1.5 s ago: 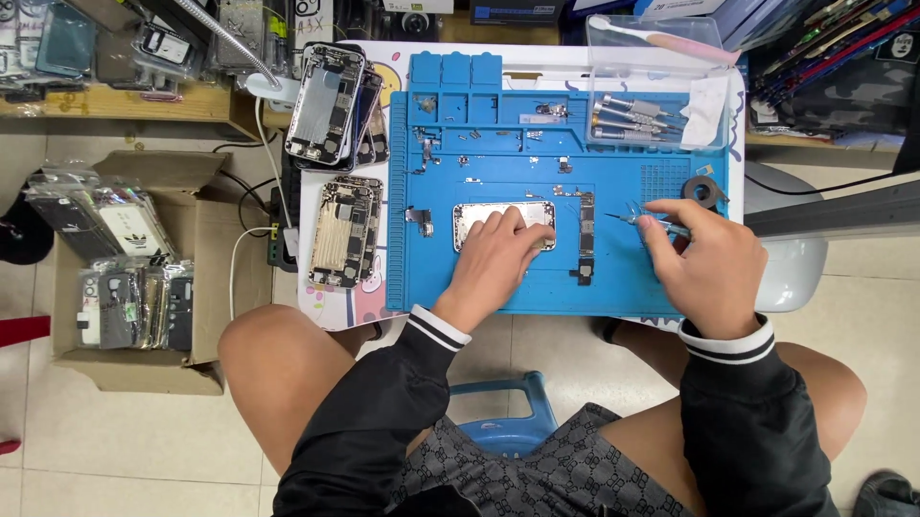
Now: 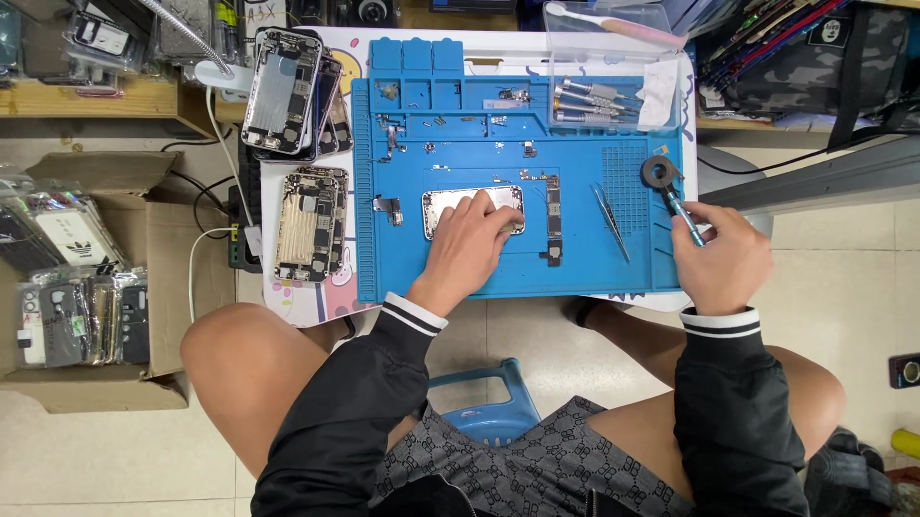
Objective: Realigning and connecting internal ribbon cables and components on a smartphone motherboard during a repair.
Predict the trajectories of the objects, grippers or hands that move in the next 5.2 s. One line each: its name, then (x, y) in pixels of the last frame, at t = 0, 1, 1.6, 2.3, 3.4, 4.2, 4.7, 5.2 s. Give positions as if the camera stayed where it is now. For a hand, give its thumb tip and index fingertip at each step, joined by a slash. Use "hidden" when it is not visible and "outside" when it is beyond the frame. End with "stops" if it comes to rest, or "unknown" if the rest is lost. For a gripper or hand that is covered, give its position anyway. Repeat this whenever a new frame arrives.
light blue precision screwdriver: (686, 218) (625, 215) stops
small black rectangular phone component: hidden hidden (449, 251) (452, 251) (513, 242) stops
left hand: (506, 231)/(518, 218) (459, 232)/(447, 195) (447, 217)/(446, 219) (453, 252)/(449, 247) (507, 242)/(508, 253) (502, 232)/(513, 235) (504, 232)/(509, 237) (503, 228)/(505, 232)
right hand: (680, 215)/(687, 205) (624, 199)/(629, 186) (609, 208)/(619, 213) (617, 223)/(621, 222) (526, 239)/(519, 242) (526, 231)/(524, 245) (539, 251)/(524, 246) (529, 238)/(522, 242)

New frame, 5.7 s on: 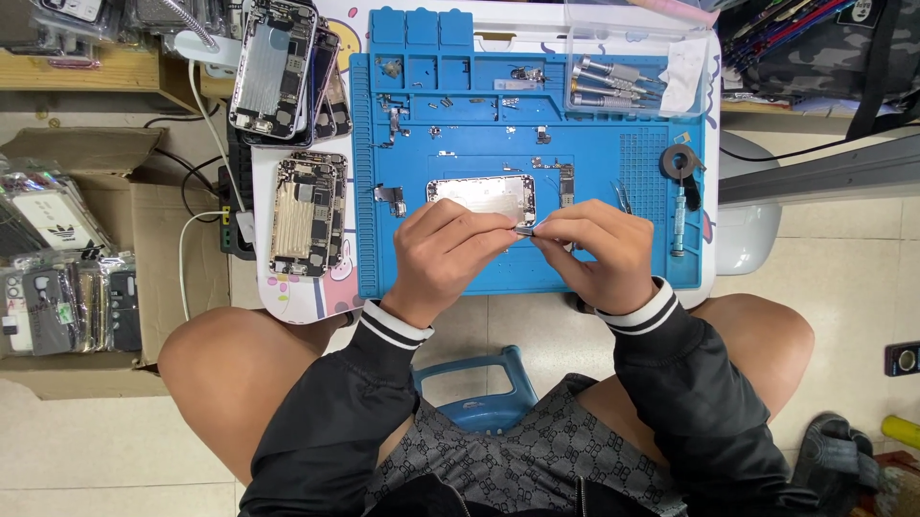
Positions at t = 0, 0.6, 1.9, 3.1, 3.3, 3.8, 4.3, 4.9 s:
left hand: (515, 224)/(518, 234) (517, 224)/(519, 236) (503, 238)/(505, 230) (510, 242)/(516, 226) (511, 243)/(516, 225) (509, 246)/(517, 224) stops
right hand: (539, 226)/(534, 232) (536, 235)/(534, 236) (531, 211)/(527, 214) (526, 205)/(523, 206) stops

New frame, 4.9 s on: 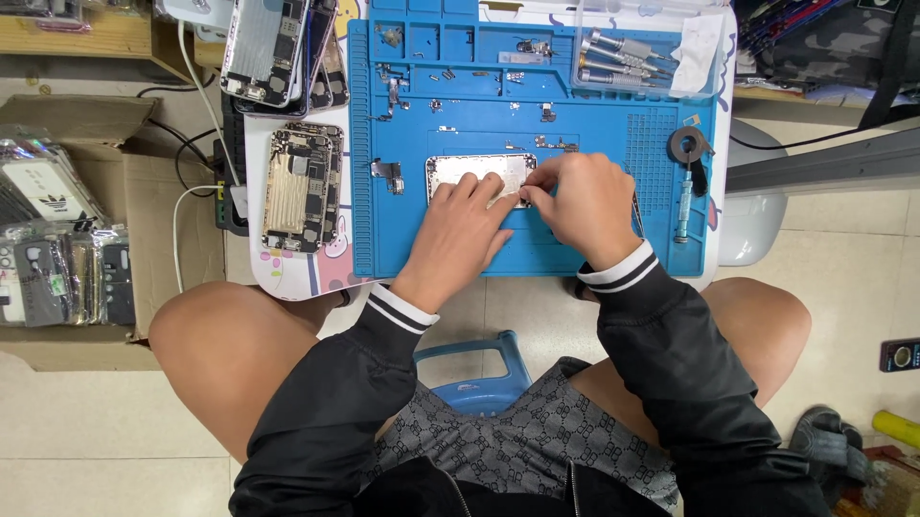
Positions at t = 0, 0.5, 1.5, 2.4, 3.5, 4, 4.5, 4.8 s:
light blue precision screwdriver: (684, 207) (690, 202) (699, 193) (685, 176) (618, 179) (623, 180) (628, 178) (610, 179)
left hand: (506, 230)/(515, 202) (512, 229)/(516, 201) (518, 228)/(520, 186) (448, 233)/(442, 230) (436, 229)/(434, 224) (471, 218)/(465, 219) (512, 176)/(531, 183) (509, 175)/(529, 178)
right hand: (533, 189)/(531, 186) (601, 158)/(596, 157) (692, 196)/(704, 181) (682, 155)/(666, 159) (611, 161)/(594, 167) (589, 181)/(589, 171) (599, 165)/(595, 170) (576, 171)/(573, 173)

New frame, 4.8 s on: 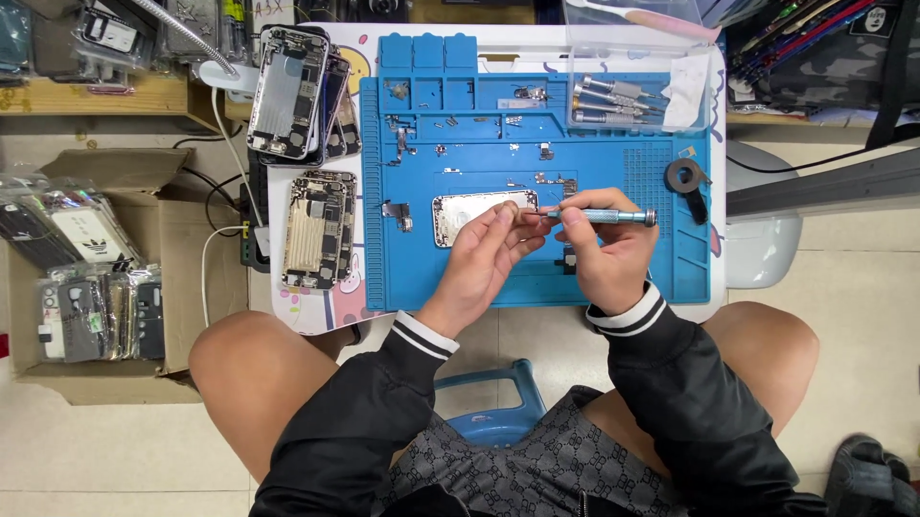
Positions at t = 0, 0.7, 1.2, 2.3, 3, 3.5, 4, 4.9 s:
light blue precision screwdriver: (598, 215) (586, 219) (585, 219) (624, 216) (639, 207) (659, 211) (685, 216) (700, 224)
left hand: (507, 212)/(526, 214) (510, 213)/(529, 212) (511, 211)/(529, 212) (455, 263)/(444, 264) (453, 265)/(455, 262) (527, 233)/(525, 213) (525, 235)/(525, 219) (514, 230)/(517, 227)
right hand: (568, 208)/(566, 209) (553, 212)/(553, 211) (551, 211)/(552, 211) (583, 200)/(585, 207) (603, 195)/(604, 200) (627, 195)/(628, 201) (665, 201)/(662, 203) (689, 215)/(694, 199)

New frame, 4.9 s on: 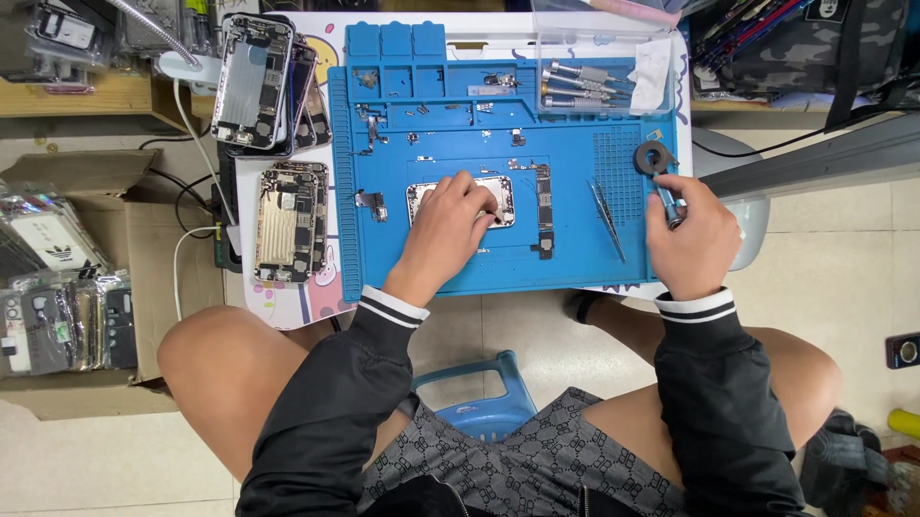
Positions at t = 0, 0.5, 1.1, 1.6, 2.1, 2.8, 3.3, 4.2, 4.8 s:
light blue precision screwdriver: (667, 203) (650, 211) (640, 212) (638, 212) (638, 209) stops
small black rectangular phone component: (494, 218) (465, 227) (427, 238) (443, 244) (440, 244) stops
black charging port flex cable: (371, 203) (371, 203) (371, 203) (371, 203) (371, 203) (371, 203) (371, 203) (370, 205) (454, 193)
left hand: (489, 217)/(492, 214) (486, 216)/(480, 217) (426, 240)/(423, 238) (440, 239)/(438, 241) (435, 241)/(433, 246) (452, 217)/(450, 221) (378, 161)/(371, 154) (368, 214)/(355, 193) (441, 195)/(437, 186)
right hand: (656, 195)/(661, 179) (645, 220)/(641, 186) (652, 234)/(638, 183) (652, 226)/(634, 184) (654, 223)/(634, 185) (618, 182)/(616, 171) (581, 171)/(587, 167) (565, 178)/(572, 176) (535, 192)/(529, 180)

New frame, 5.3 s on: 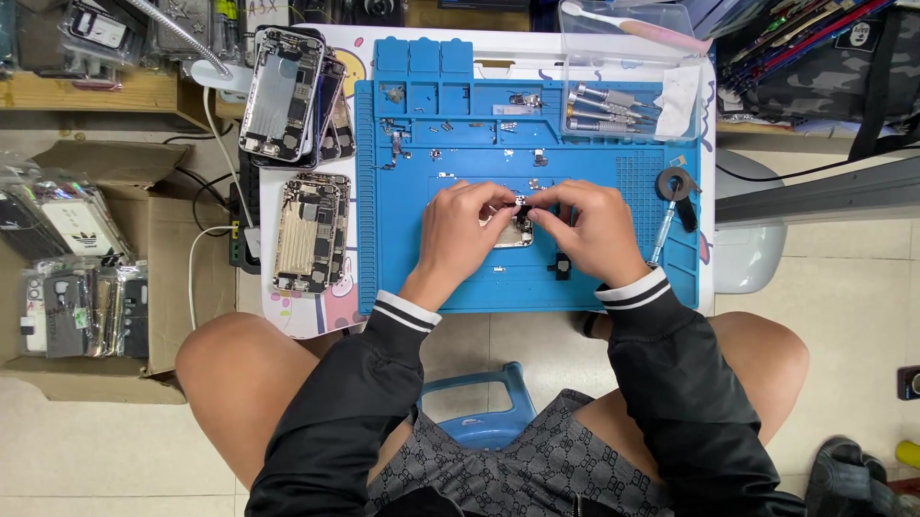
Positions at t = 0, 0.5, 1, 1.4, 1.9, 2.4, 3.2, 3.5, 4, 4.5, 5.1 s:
left hand: (509, 208)/(513, 201) (508, 208)/(512, 203) (508, 209)/(511, 200) (506, 213)/(511, 196) (505, 221)/(511, 197) (514, 231)/(518, 224) (512, 233)/(520, 221) (512, 232)/(519, 219) (513, 231)/(521, 210) stops
right hand: (536, 211)/(530, 203) (530, 212)/(524, 203) (524, 211)/(519, 202) (524, 211)/(518, 203) (523, 211)/(519, 202) (527, 205)/(524, 196) (542, 222)/(539, 220) (540, 222)/(540, 220) (538, 214)/(541, 224) stops

